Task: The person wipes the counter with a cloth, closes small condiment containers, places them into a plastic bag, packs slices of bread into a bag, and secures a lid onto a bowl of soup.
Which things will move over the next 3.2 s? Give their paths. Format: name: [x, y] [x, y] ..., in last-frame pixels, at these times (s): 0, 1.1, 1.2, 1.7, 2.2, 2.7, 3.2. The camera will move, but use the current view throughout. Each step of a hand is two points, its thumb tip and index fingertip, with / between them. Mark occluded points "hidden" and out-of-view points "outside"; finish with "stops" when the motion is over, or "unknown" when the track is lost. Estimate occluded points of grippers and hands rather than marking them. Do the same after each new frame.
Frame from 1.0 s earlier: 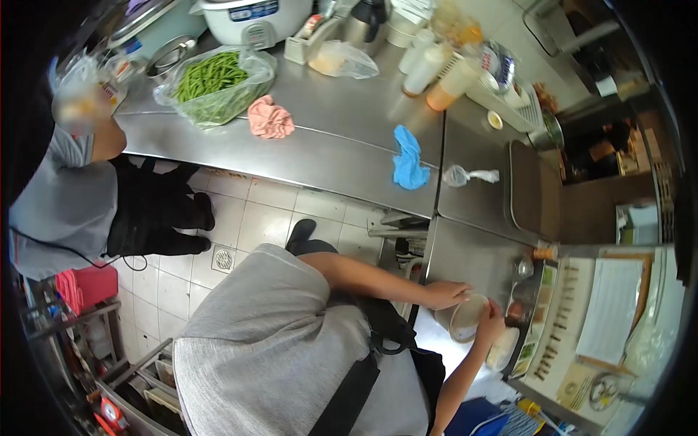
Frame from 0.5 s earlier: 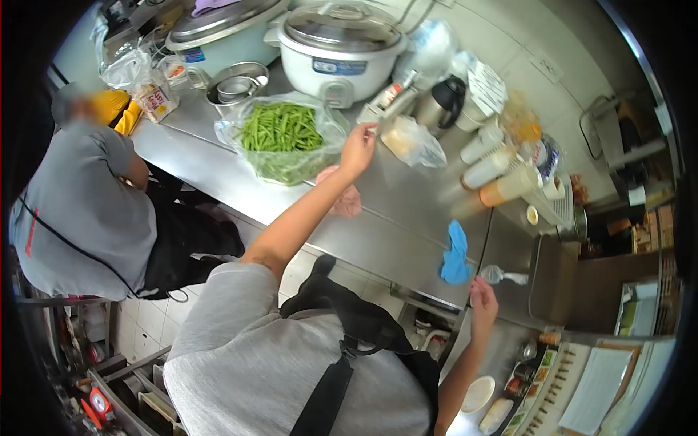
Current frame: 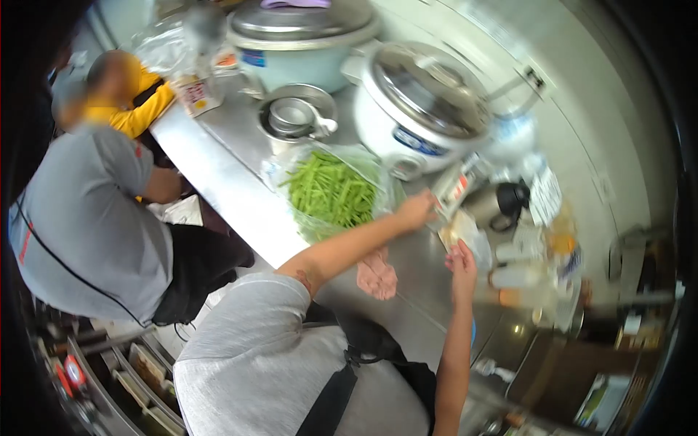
strip of clear tape: hidden [409, 305] [407, 313] [421, 338] outside hidden hidden
left hand: [434, 217]/[435, 205] [444, 227]/[429, 232] [444, 233]/[428, 233] [450, 262]/[447, 262] outside/[464, 422] outside/[454, 427] [438, 435]/[450, 434]
right hand: [455, 251]/[456, 242] [413, 317]/[413, 312] [409, 326]/[408, 321] [425, 364]/[417, 361] outside outside outside

